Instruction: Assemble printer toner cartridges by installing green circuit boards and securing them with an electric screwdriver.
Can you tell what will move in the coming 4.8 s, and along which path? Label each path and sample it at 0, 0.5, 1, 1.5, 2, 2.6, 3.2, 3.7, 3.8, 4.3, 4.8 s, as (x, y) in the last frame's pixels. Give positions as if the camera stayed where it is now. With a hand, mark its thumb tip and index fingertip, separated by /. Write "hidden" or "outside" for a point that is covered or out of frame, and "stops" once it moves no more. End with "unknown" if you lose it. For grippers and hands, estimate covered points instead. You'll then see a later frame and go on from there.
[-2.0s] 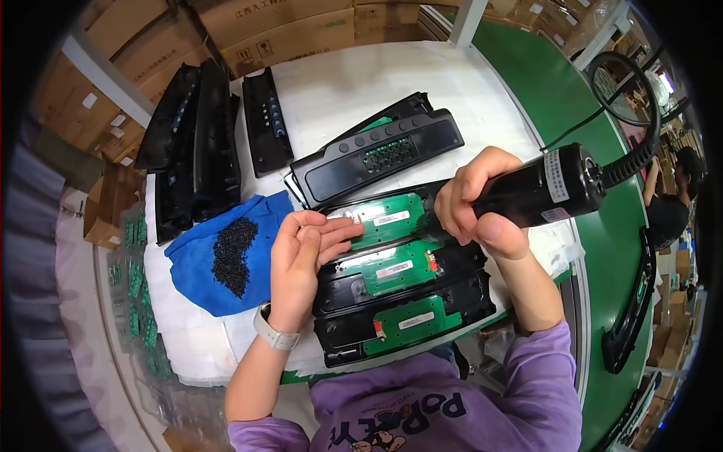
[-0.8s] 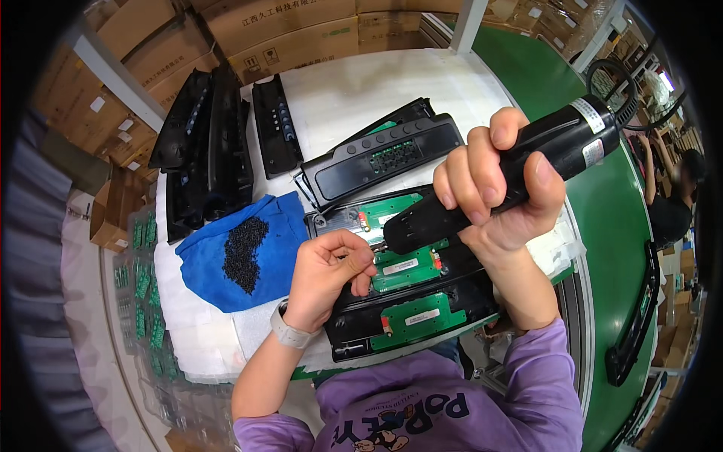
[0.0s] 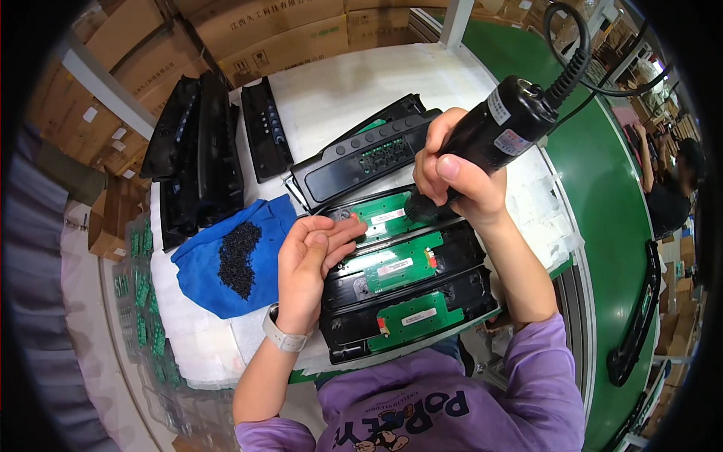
black electric screwdriver: (483, 138) (462, 150) (512, 167) (501, 168) (494, 118) (455, 114) (514, 163) (509, 173) (508, 174) (406, 152) (356, 198)
left hand: (324, 227)/(336, 222) (334, 231)/(343, 235) (356, 241)/(362, 247) (369, 256)/(366, 252) (323, 228)/(335, 222) (332, 230)/(344, 240) (358, 244)/(360, 251) (359, 248)/(364, 257) (358, 247)/(363, 257) (272, 218)/(283, 209) (288, 222)/(289, 211)
right hand: (442, 162)/(436, 141) (403, 187)/(417, 168) (531, 159)/(496, 134) (529, 146)/(497, 133) (461, 118)/(453, 109) (407, 137)/(418, 133) (543, 139)/(510, 120) (537, 150)/(499, 135) (532, 152)/(495, 136) (340, 197)/(345, 168) (302, 261)/(297, 221)

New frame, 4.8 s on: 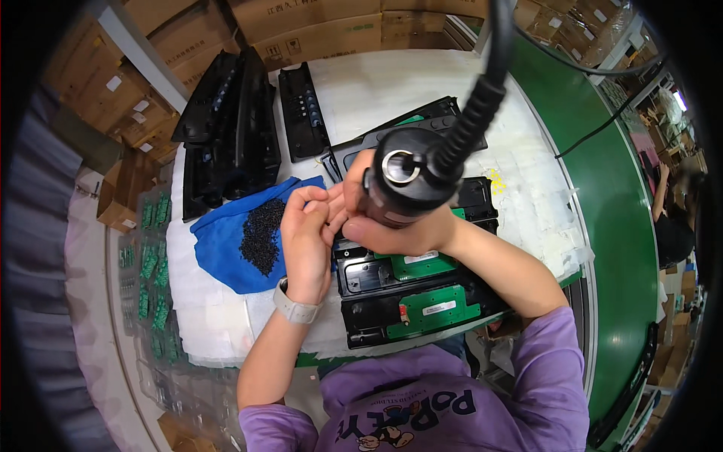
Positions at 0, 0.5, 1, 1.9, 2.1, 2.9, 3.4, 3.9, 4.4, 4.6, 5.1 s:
black electric screwdriver: (404, 181) (496, 161) (514, 151) (511, 142) (485, 153) (493, 187) (532, 199) (545, 177) (499, 173) (493, 178) (477, 223)
left hand: (322, 202)/(325, 192) (337, 202)/(356, 194) (372, 222)/(384, 218) (372, 212)/(387, 210) (357, 203)/(385, 213) (343, 197)/(378, 199) (376, 219)/(406, 218) (396, 248)/(398, 243) (396, 253)/(392, 236) (395, 253)/(394, 240) (396, 252)/(396, 243)
right hand: (345, 236)/(344, 197) (462, 197)/(435, 158) (549, 158)/(496, 122) (480, 154)/(457, 142) (429, 186)/(431, 165) (416, 231)/(426, 204) (548, 223)/(507, 173) (572, 183)/(541, 150) (441, 208)/(440, 182) (425, 223)/(433, 198) (404, 261)/(418, 234)

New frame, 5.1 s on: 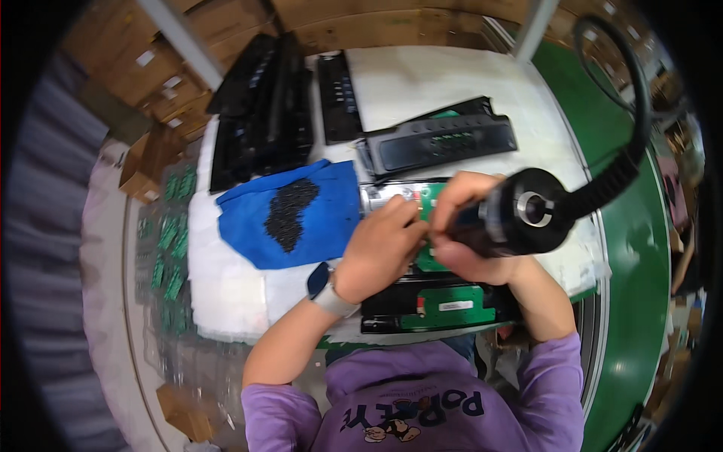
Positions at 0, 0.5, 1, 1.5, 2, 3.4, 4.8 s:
black electric screwdriver: (506, 218) (567, 223) (547, 211) (599, 196) (591, 192) (522, 154) (577, 196)
left hand: (422, 243)/(422, 234) (301, 206)/(293, 201) (301, 192)/(310, 191) (412, 210)/(418, 215) (425, 228)/(431, 227) (401, 211)/(411, 221) (421, 227)/(431, 239)
right hand: (432, 248)/(448, 223) (558, 261)/(540, 198) (534, 243)/(518, 190) (629, 208)/(598, 159) (618, 198)/(590, 154) (475, 187)/(481, 180) (592, 200)/(568, 170)

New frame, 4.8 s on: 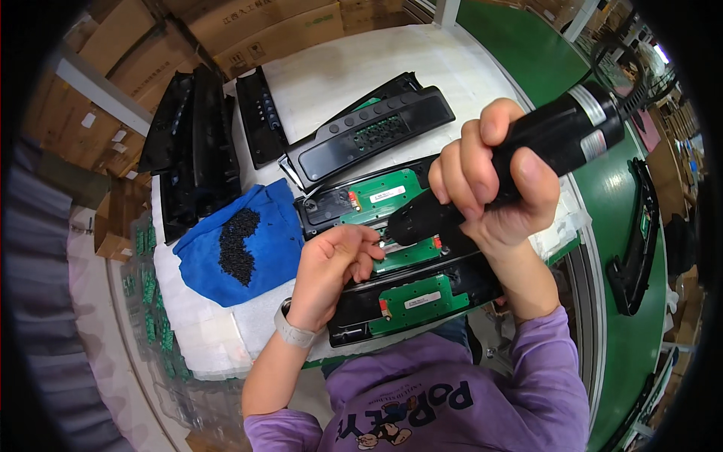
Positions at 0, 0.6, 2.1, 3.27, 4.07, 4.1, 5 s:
black electric screwdriver: (514, 160) (498, 137) (517, 166) (522, 120) (545, 158) (543, 162) (520, 165)
left hand: (361, 230)/(377, 238) (372, 243)/(379, 238) (374, 247)/(372, 247) (315, 221)/(333, 221) (348, 232)/(357, 244) (356, 238)/(364, 251) (371, 244)/(372, 239)
right hand: (534, 161)/(495, 131) (433, 184)/(435, 161) (545, 158)/(508, 132) (471, 140)/(470, 122) (547, 173)/(506, 136) (562, 174)/(516, 137) (543, 168)/(494, 147)

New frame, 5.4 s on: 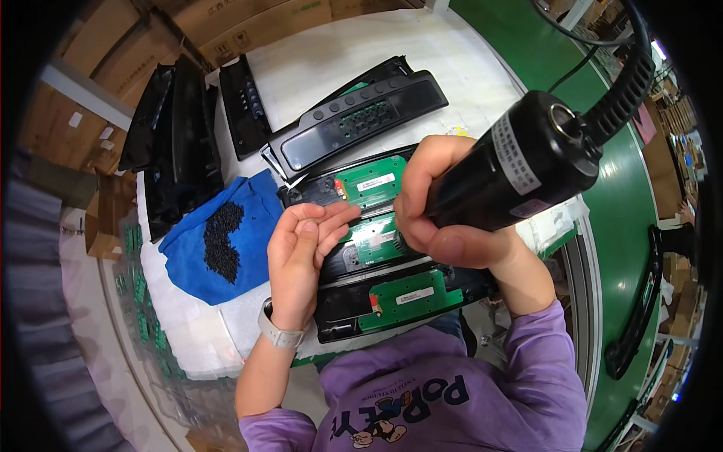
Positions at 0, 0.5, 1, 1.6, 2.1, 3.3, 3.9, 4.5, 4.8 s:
black electric screwdriver: (503, 169) (484, 204) (491, 168) (520, 166) (512, 166) (432, 237) (520, 166) (515, 177) (536, 168)
left hand: (312, 214)/(325, 209) (323, 217)/(336, 211) (330, 216)/(348, 225) (346, 231)/(349, 220) (366, 255)/(367, 243) (318, 212)/(330, 206) (345, 233)/(345, 231) (361, 239)/(366, 246) (319, 216)/(335, 211)
right hand: (428, 249)/(416, 194) (394, 265)/(404, 240) (404, 246)/(408, 203) (490, 217)/(462, 176) (546, 157)/(505, 128) (353, 294)/(366, 277) (568, 158)/(514, 126) (558, 165)/(511, 131) (501, 212)/(475, 167)

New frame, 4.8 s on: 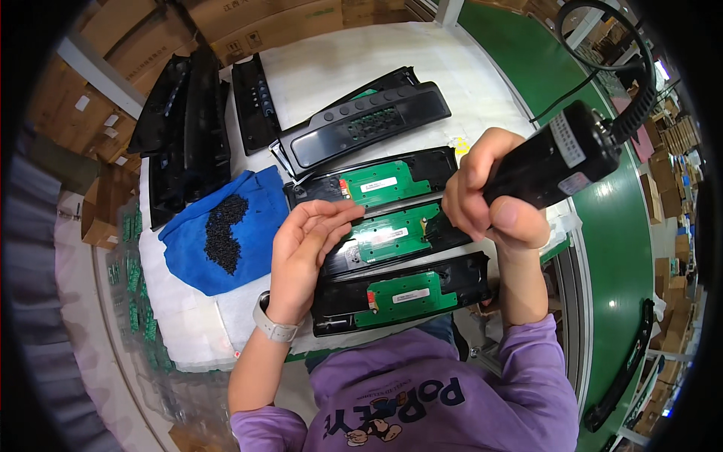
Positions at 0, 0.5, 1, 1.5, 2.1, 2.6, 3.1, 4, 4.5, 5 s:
black electric screwdriver: (533, 169) (515, 187) (537, 179) (521, 179) (390, 124) (326, 155) (454, 119) (485, 144) (533, 135) (516, 132)
left hand: (324, 211)/(340, 208) (333, 215)/(345, 220) (359, 232)/(362, 241) (371, 248)/(369, 247) (267, 202)/(275, 194) (264, 195)/(276, 202) (318, 212)/(318, 218) (360, 244)/(356, 234) (371, 272)/(365, 233) (372, 271)/(367, 233)
right hand: (500, 207)/(478, 168) (437, 245)/(448, 211) (563, 183)/(524, 146) (561, 164)/(521, 136) (318, 178)/(323, 152) (280, 228)/(283, 200) (435, 128)/(400, 110) (518, 111)/(478, 95) (497, 157)/(480, 133) (453, 170)/(461, 154)

